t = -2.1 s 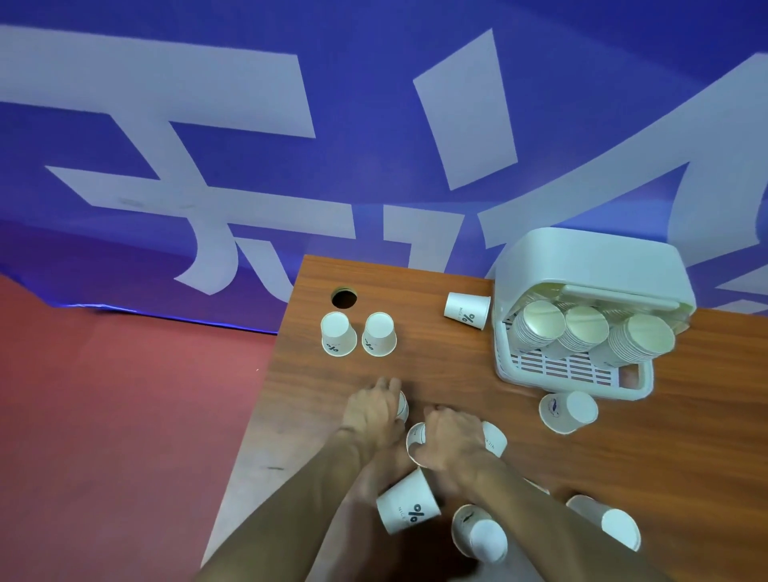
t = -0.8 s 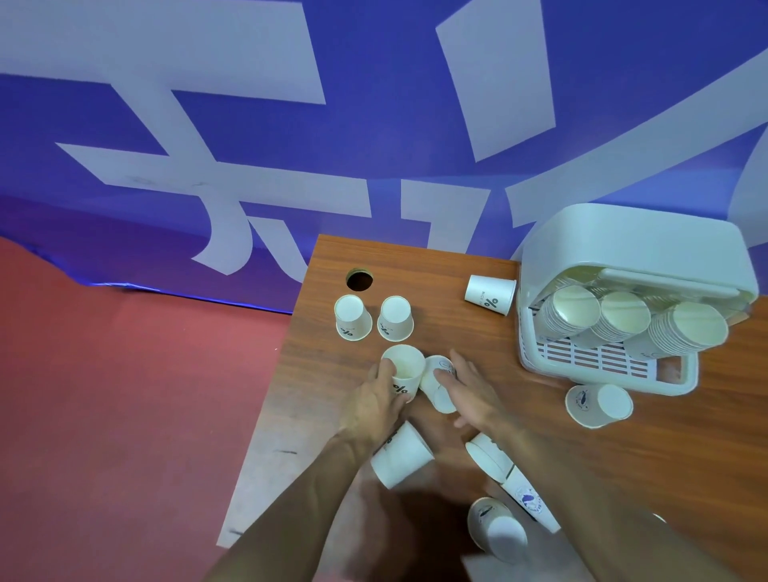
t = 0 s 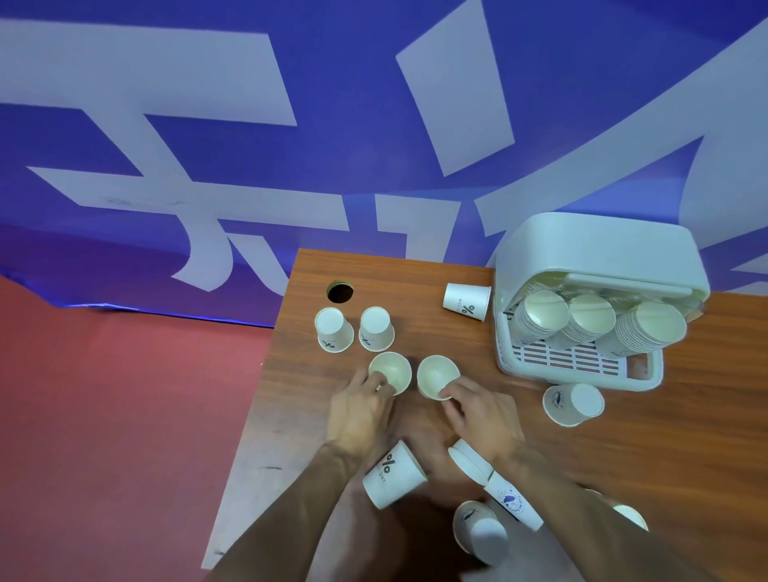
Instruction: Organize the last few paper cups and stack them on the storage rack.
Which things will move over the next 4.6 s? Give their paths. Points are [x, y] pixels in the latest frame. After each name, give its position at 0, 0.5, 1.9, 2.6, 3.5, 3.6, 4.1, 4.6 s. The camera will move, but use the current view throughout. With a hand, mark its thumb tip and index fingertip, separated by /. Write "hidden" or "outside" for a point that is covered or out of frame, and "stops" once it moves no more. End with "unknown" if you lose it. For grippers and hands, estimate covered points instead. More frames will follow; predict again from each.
white paper cup with % print: [390, 373] [467, 329] [585, 321] [565, 318] [553, 313] stops
white paper cup: [438, 377] [512, 348] [635, 325] [621, 327] [599, 318] stops
left hand: [387, 416]/[387, 409] [456, 358]/[456, 362] [580, 345]/[591, 347] [559, 346]/[568, 347] [549, 336]/[545, 344] [549, 334]/[544, 344] [532, 334]/[536, 333] [457, 315]/[472, 297]
right hand: [449, 399]/[445, 397] [519, 383]/[515, 374] [657, 350]/[652, 351] [636, 353]/[632, 353] [604, 341]/[595, 331] [603, 339]/[593, 331] [715, 324]/[711, 314] [706, 296]/[712, 279]

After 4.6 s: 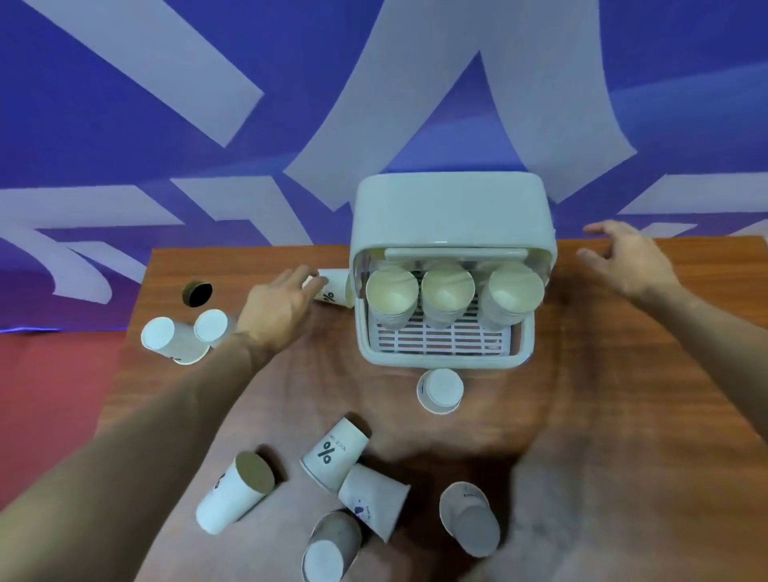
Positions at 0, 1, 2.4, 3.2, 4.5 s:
white paper cup with % print: [332, 288] [331, 291] [348, 292] [366, 324] [383, 299]
white paper cup: hidden hidden [462, 320] [464, 346] [457, 310]
left hand: [299, 309]/[317, 286] [306, 289]/[315, 292] [355, 340]/[312, 351] [365, 382]/[341, 399] [350, 343]/[372, 341]
right hand: [577, 251]/[585, 231] [539, 271]/[545, 256] [483, 354]/[481, 345] [467, 392]/[459, 381] [474, 350]/[452, 344]

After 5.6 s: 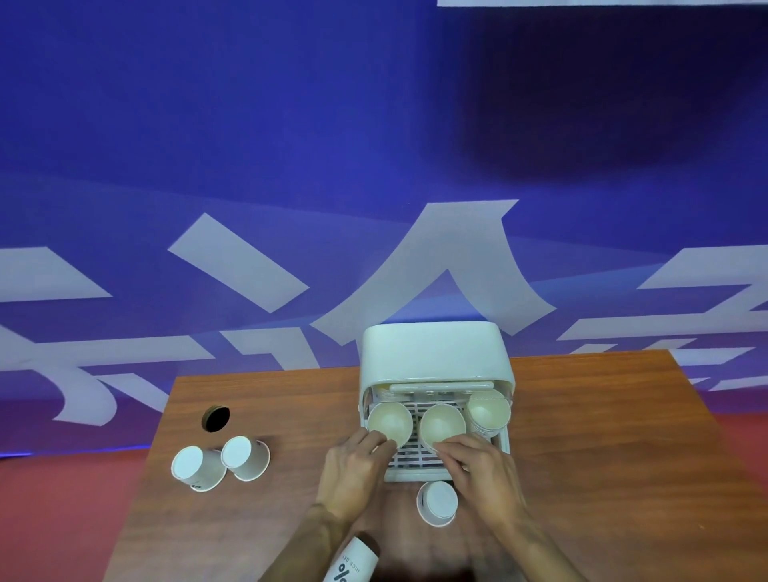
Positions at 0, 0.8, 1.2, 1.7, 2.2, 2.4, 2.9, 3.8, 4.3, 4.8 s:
white paper cup with % print: [390, 424] [398, 418] [395, 411] stops
white paper cup: [442, 427] [440, 415] [438, 407] stops
white paper cup with dark logo: [437, 503] [437, 503] [437, 503] [437, 503] [437, 503] [437, 503] [435, 509] [432, 520] [451, 543] [435, 508]
white paper cup with lettering: hidden hidden hidden outside outside outside outside [480, 538] [488, 532] [479, 513]
left hand: [371, 468]/[387, 460] [386, 457]/[387, 458] [394, 434]/[390, 441] [400, 444]/[401, 434] [419, 523]/[423, 516] [427, 523]/[438, 497] [454, 541]/[471, 483] [428, 530]/[429, 495] [456, 560]/[456, 518] [417, 562]/[419, 555]
right hand: [440, 463]/[434, 450] [441, 442]/[435, 436] [439, 432]/[429, 426] [453, 451]/[446, 435] [482, 567]/[467, 543] outside/[469, 556] outside [487, 548]/[501, 554] [484, 572]/[489, 566] [490, 556]/[487, 549]

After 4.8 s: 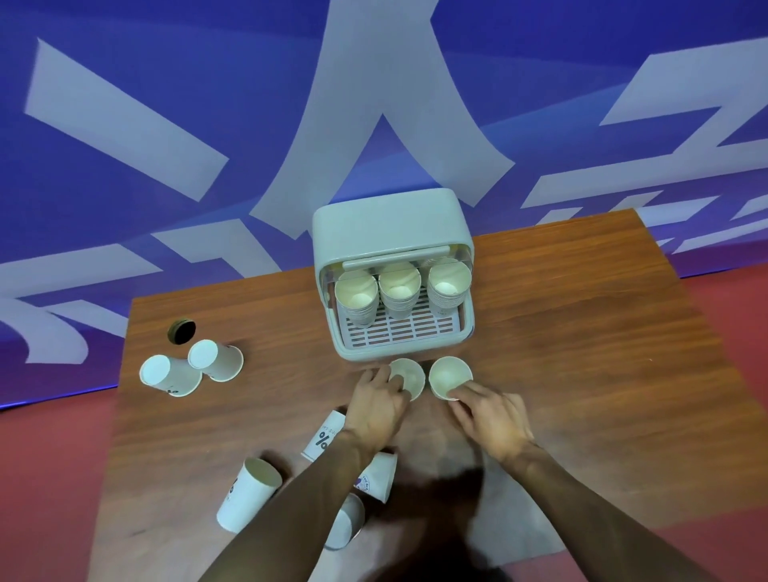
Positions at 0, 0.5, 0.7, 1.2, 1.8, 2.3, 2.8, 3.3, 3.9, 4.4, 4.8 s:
white paper cup with dark logo: [407, 378] [399, 374] [384, 356] [336, 334] [350, 311] [353, 311] [349, 307] [351, 305] [357, 304] [357, 302] [359, 313]
white paper cup with lettering: [450, 378] [447, 368] [435, 353] [430, 326] [424, 303] [421, 295] [414, 299] [409, 300] [404, 299] [402, 295] [403, 309]
left hand: [391, 421]/[392, 415] [395, 406]/[385, 413] [377, 384]/[370, 391] [331, 365]/[333, 367] [324, 351]/[342, 342] [322, 346]/[341, 338] [324, 345]/[337, 341] [325, 360]/[330, 354] [357, 320]/[351, 326] [353, 321]/[347, 326] [361, 332]/[354, 331]
right hand: [457, 406]/[454, 400] [446, 396]/[446, 392] [439, 382]/[438, 377] [439, 362]/[429, 351] [441, 339]/[431, 332] [451, 320]/[437, 317] [427, 317]/[417, 320] [416, 325]/[411, 324] [401, 320]/[405, 321] [405, 312]/[410, 318] [403, 328]/[400, 322]

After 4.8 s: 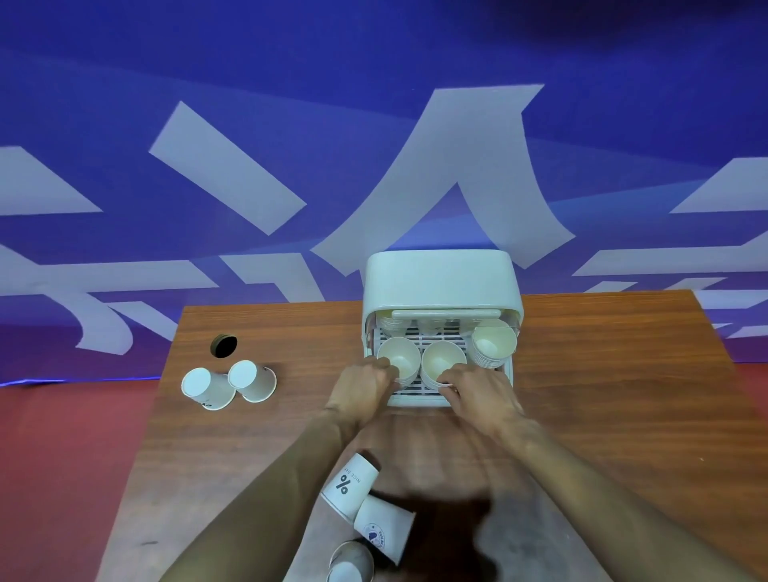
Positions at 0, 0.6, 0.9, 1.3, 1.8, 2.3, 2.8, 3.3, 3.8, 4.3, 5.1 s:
white paper cup with % print: [349, 486] [349, 486] [349, 486] [349, 486] [349, 486] [348, 485] [329, 458] [349, 443] [372, 393] [371, 371] [403, 339]
white paper cup with blue logo: [384, 527] [384, 527] [384, 527] [384, 527] [384, 527] [384, 528] [369, 515] [418, 455] [459, 403] [474, 385] [479, 346]
left hand: [399, 380]/[391, 377] [349, 402]/[348, 388] [323, 435]/[328, 409] [306, 500]/[309, 486] [324, 510]/[319, 518] [332, 502]/[327, 493] [313, 516]/[314, 513] [329, 484]/[326, 490] [356, 432]/[346, 433] [353, 412]/[338, 417] [385, 386]/[382, 391]
right hand: [442, 383]/[438, 375] [435, 433]/[423, 422] [413, 465]/[400, 433] [402, 498]/[397, 464] [416, 514]/[423, 508] [399, 545]/[406, 545] [372, 524]/[388, 516] [416, 491]/[412, 481] [458, 448]/[462, 446] [476, 429]/[482, 429] [487, 379]/[490, 376]

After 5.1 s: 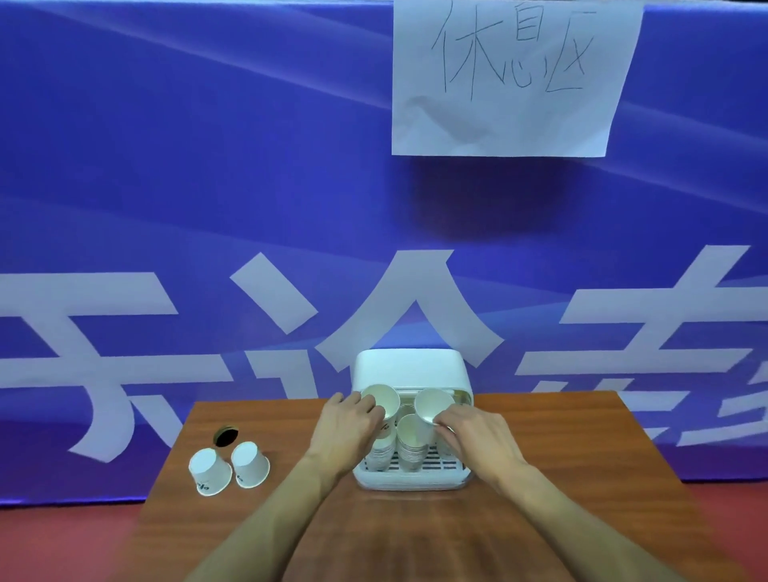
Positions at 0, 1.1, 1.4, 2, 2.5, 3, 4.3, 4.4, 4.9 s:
white paper cup with % print: [380, 402] [382, 403] [378, 413] [378, 421] [379, 429] stops
white paper cup with blue logo: [434, 408] [422, 408] [420, 416] [417, 424] [414, 430] stops
left hand: [367, 435]/[364, 435] [373, 428]/[369, 433] [352, 452]/[363, 448] [356, 454]/[367, 453] [372, 461]/[367, 458] [373, 441]/[371, 447] [171, 528]/[177, 526] [166, 529]/[172, 525] [154, 494]/[165, 488]
right hand: [438, 426]/[442, 426] [428, 426]/[426, 427] [426, 436]/[427, 438] [424, 445]/[424, 446] [422, 449]/[421, 450] [420, 445]/[416, 448] [315, 474]/[303, 467] [312, 477]/[299, 469] [269, 465]/[268, 449]

